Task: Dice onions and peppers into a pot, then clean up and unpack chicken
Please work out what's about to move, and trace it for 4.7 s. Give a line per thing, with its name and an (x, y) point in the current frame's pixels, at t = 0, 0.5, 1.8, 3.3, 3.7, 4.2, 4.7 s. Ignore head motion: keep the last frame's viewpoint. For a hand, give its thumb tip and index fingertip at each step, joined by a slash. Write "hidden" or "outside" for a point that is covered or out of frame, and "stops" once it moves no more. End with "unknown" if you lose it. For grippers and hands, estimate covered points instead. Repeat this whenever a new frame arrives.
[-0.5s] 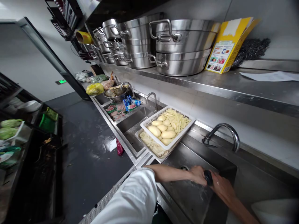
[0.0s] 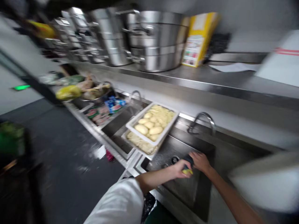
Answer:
round white cutting board: (269, 184) (269, 184) outside outside outside outside (267, 160)
yellow and dark grey cloth: (188, 166) (236, 220) (250, 212) (200, 177) outside (262, 197) (248, 178)
right hand: (194, 163)/(188, 156) outside (250, 222)/(265, 218) (200, 190)/(201, 181) outside (255, 205)/(263, 200) (247, 187)/(249, 177)

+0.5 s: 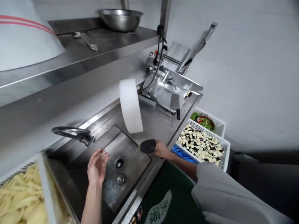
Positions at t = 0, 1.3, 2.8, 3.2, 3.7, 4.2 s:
round white cutting board: (131, 106) (133, 97) (126, 95) (127, 97) (127, 98) (117, 115)
yellow and dark grey cloth: (148, 146) (150, 131) (130, 153) (155, 136) (147, 118) (139, 117)
left hand: (101, 154)/(101, 150) (139, 104)/(127, 90) (132, 103)/(115, 89) (129, 101)/(117, 90) (131, 114)/(116, 99) (129, 139)/(101, 134)
right hand: (153, 152)/(150, 148) (153, 134)/(152, 125) (137, 158)/(132, 153) (158, 139)/(156, 134) (150, 124)/(148, 118) (143, 121)/(139, 117)

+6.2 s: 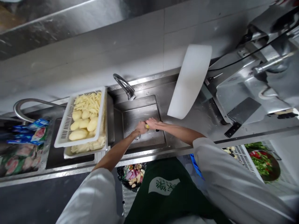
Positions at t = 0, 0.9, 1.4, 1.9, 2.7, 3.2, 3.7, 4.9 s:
yellow and dark grey cloth: (148, 126) (147, 122) (151, 119) (145, 124) (188, 139) (183, 147) (156, 145) (183, 136)
left hand: (147, 130)/(148, 128) (147, 122)/(148, 120) (153, 115)/(151, 117) (149, 123)/(149, 126) (175, 142)/(176, 134) (172, 137)/(172, 134) (145, 138)/(146, 132) (154, 135)/(153, 134)
right hand: (147, 127)/(147, 127) (142, 120)/(144, 119) unknown

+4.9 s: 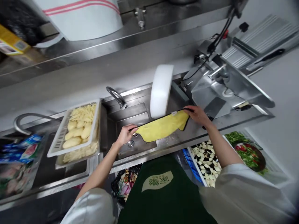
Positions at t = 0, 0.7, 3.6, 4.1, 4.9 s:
round white cutting board: (162, 91) (162, 91) (168, 124) (167, 124) (160, 113)
yellow and dark grey cloth: (162, 127) (170, 135) (166, 111) stops
left hand: (139, 128)/(139, 130) (160, 142)/(162, 143) (147, 132)/(149, 130) (150, 133)/(150, 132) (132, 114)/(131, 113)
right hand: (184, 111)/(182, 111) (182, 137)/(178, 133) (189, 139)/(179, 138) (180, 137)/(177, 140) (162, 132)/(162, 135)

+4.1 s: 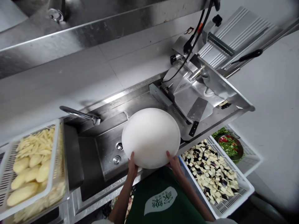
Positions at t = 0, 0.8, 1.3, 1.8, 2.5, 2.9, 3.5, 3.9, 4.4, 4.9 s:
round white cutting board: (151, 138) (142, 126) (141, 125) (140, 125) (134, 123) stops
curved metal faucet: (78, 114) (78, 114) (78, 111) (77, 107) stops
left hand: (134, 152)/(134, 149) (108, 134)/(106, 133) unknown
right hand: (167, 152)/(165, 152) (147, 148)/(147, 151) unknown

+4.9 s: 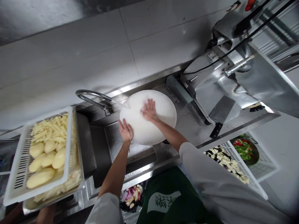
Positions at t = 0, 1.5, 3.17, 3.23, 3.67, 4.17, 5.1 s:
round white cutting board: (148, 117) (148, 117) (146, 117) (146, 117) (152, 121) (159, 126) (159, 127)
left hand: (128, 124)/(124, 119) (134, 125)/(127, 119) (121, 114)/(124, 113) (122, 113)/(127, 114) (125, 131)/(129, 126) unknown
right hand: (142, 112)/(145, 103) (158, 136)/(154, 129) (161, 115)/(164, 106) (161, 115)/(164, 106) (162, 111)/(160, 103) (163, 109)/(160, 102) (119, 137)/(116, 134)

